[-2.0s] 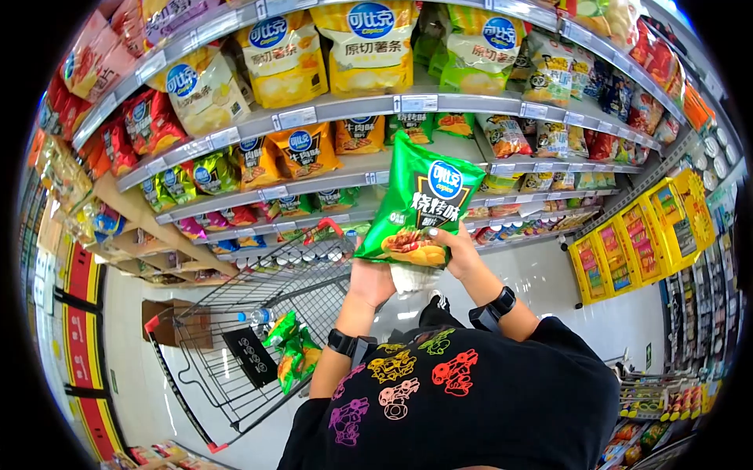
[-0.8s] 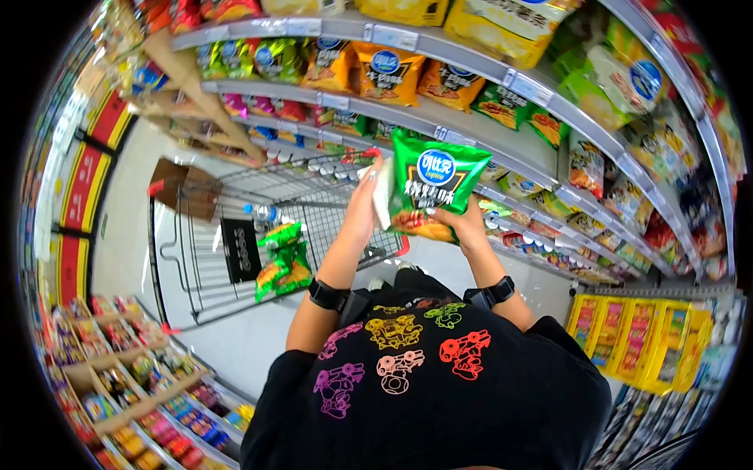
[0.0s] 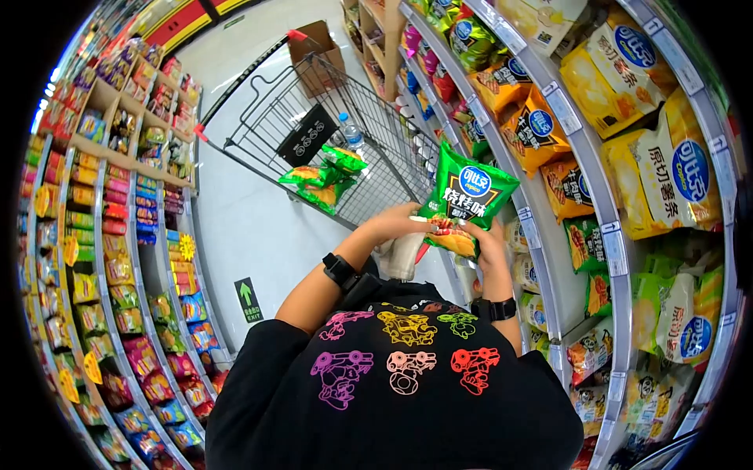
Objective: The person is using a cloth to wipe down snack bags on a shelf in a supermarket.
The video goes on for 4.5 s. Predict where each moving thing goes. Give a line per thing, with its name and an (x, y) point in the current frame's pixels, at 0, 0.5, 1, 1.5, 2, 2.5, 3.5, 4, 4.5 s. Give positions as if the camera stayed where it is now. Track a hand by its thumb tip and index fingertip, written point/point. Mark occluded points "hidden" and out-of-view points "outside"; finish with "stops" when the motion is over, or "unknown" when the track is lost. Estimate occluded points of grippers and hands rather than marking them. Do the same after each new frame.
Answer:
white cloth: (404, 253) (367, 224) (326, 207) (329, 201) (343, 211) (449, 204) (554, 275) (556, 279) (565, 314)
green barbecue chip bag: (464, 204) (425, 205) (374, 213) (366, 216) (369, 205) (358, 201) stops
green barbecue chip bag: (586, 244) (586, 244) (586, 244) (586, 244) (586, 244) hidden hidden hidden (578, 278)
left hand: (430, 228)/(422, 212) (399, 199)/(383, 196) (349, 185)/(338, 192) (347, 183)/(345, 181) (359, 187)/(358, 186) (460, 180)/(468, 181) (581, 246)/(579, 242) (584, 259)/(586, 250) (575, 279)/(583, 253)
right hand: (464, 225)/(471, 205) (423, 197)/(420, 193) (366, 184)/(361, 187) (365, 195)/(367, 204) (360, 195)/(369, 202) (457, 204)/(468, 188) (576, 273)/(581, 272) (581, 276)/(583, 277) (591, 296)/(600, 296)

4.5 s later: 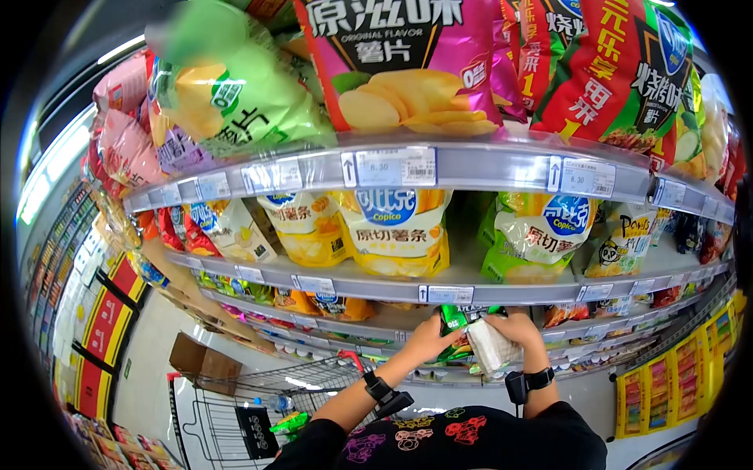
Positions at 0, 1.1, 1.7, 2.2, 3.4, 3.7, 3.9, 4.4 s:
white cloth: (491, 345) (440, 334) (415, 349) (423, 332) hidden hidden hidden hidden
green barbecue chip bag: (462, 325) (404, 365) (400, 350) (393, 352) (404, 361) (398, 363) (396, 362) (346, 375)
left hand: (460, 331)/(446, 309) (405, 380)/(392, 358) (404, 368)/(395, 347) (388, 371)/(381, 351) (389, 375)/(390, 360) (385, 379)/(378, 358) (385, 378)/(364, 360) (329, 396)/(310, 385)
right hand: (486, 316)/(495, 300) (450, 337)/(450, 318) (421, 372)/(404, 361) (440, 354)/(422, 341) (425, 352)/(404, 359) (417, 370)/(408, 354) (410, 378)/(402, 362) (351, 389)/(349, 366)

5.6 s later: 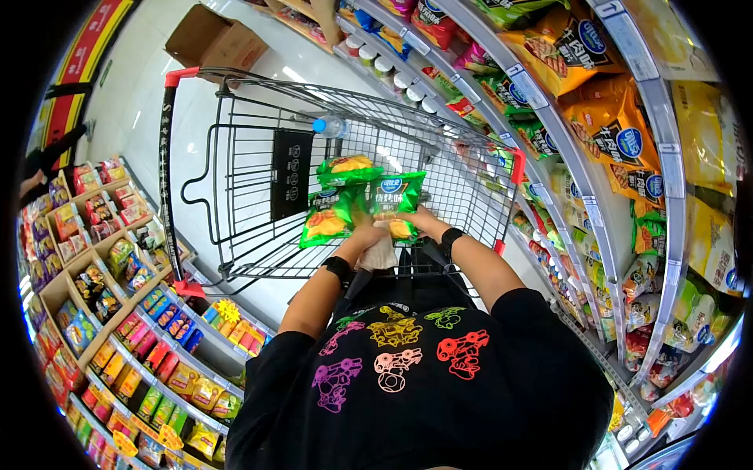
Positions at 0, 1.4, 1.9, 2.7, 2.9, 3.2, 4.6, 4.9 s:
white cloth: (378, 253) (528, 336) (539, 317) (563, 259) (563, 263) (563, 269) (562, 260) (569, 264)
green barbecue chip bag: (395, 204) (400, 172) stops
left hand: (388, 230)/(375, 217) outside outside unknown
right hand: (398, 214)/(399, 212) (533, 339)/(534, 325) (541, 324)/(548, 305) (567, 264)/(579, 244) unknown

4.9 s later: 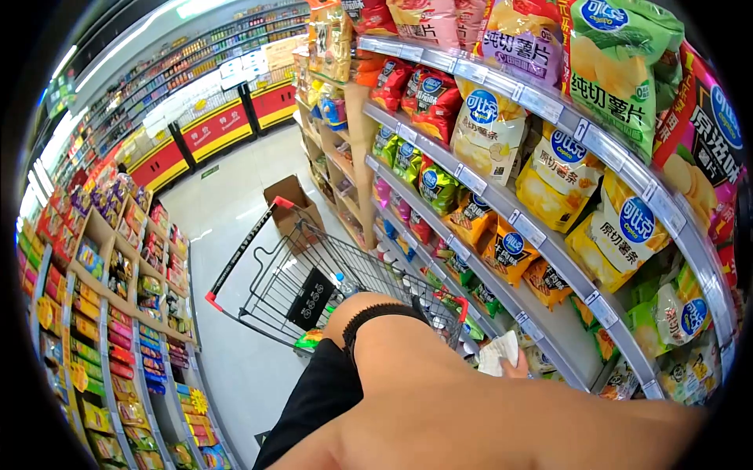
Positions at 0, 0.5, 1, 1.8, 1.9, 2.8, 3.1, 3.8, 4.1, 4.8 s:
white cloth: (498, 354) hidden hidden (548, 340) (555, 343) (571, 330) (568, 363) (488, 400) (521, 340) (498, 318)
orange beef chip bag: (547, 282) (547, 282) (547, 282) (547, 282) (547, 282) (563, 311) (568, 322) (445, 354) (432, 329) (454, 337)
right hand: (502, 361)/(509, 347) (501, 367)/(507, 354) (497, 366)/(505, 352) (565, 330)/(560, 332) (567, 324)/(570, 323) (586, 320)/(593, 308) (578, 334)/(570, 329) (475, 377)/(465, 357) (529, 328)/(531, 306) (491, 332)/(489, 310)

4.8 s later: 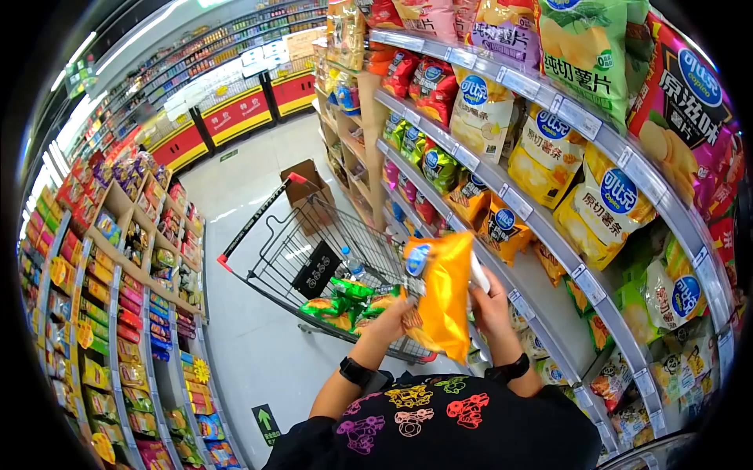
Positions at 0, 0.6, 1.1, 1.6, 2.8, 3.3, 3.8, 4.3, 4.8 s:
white cloth: (478, 275) hidden hidden hidden (391, 279) (386, 323) (353, 321) (348, 323) (376, 315)
orange beef chip bag: (438, 294) (425, 291) (410, 299) (374, 311) (425, 276) (417, 293) (380, 308) (374, 311) (381, 300)
left hand: (408, 298)/(427, 291) (403, 298)/(421, 296) (399, 310)/(383, 283) (356, 334)/(341, 298) (401, 292)/(390, 279) (391, 293)/(388, 311) (364, 302)/(354, 321) (359, 308)/(347, 321) (386, 298)/(374, 301)
right hand: (470, 288)/(469, 268) (463, 287)/(434, 286) (428, 310)/(423, 290) (380, 333)/(382, 310) (429, 291)/(434, 271) (417, 294)/(418, 289) (379, 304)/(379, 306) (374, 308)/(378, 309) (382, 320)/(391, 311)

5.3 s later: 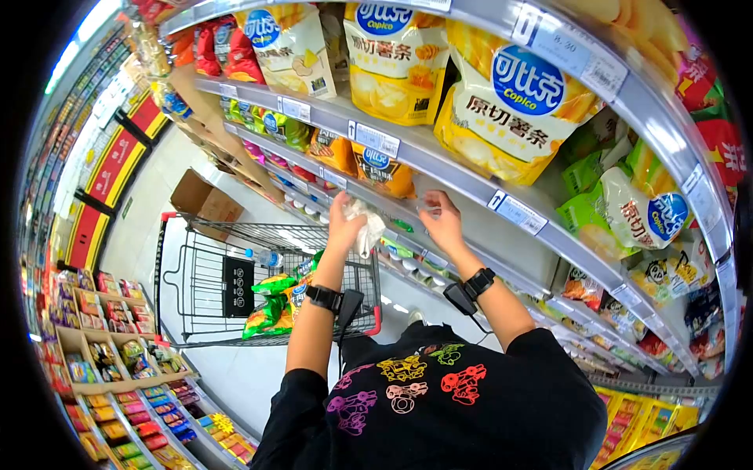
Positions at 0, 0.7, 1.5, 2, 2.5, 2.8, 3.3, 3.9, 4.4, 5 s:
white cloth: (367, 227) (372, 213) (397, 237) (431, 254) (436, 265) (411, 291) hidden hidden hidden hidden
orange beef chip bag: (382, 170) (387, 166) (452, 244) (475, 260) (480, 251) (473, 271) (470, 273) (473, 274) (454, 285) (450, 257)
left hand: (362, 218)/(345, 193) (375, 196)/(357, 160) (390, 232)/(397, 190) (426, 242)/(434, 215) (428, 244)/(437, 218) (438, 246)/(443, 239) (453, 252)/(470, 254) (423, 243)/(462, 222) (418, 233)/(456, 233) (441, 289)/(431, 250)
right hand: (420, 210)/(428, 194) (387, 184)/(403, 161) (456, 266)/(481, 219) (490, 280)/(506, 232) (490, 271)/(505, 229) (500, 287)/(499, 235) (496, 277)/(489, 235) (495, 278)/(489, 237) (479, 283)/(476, 244) (472, 250)/(472, 237)

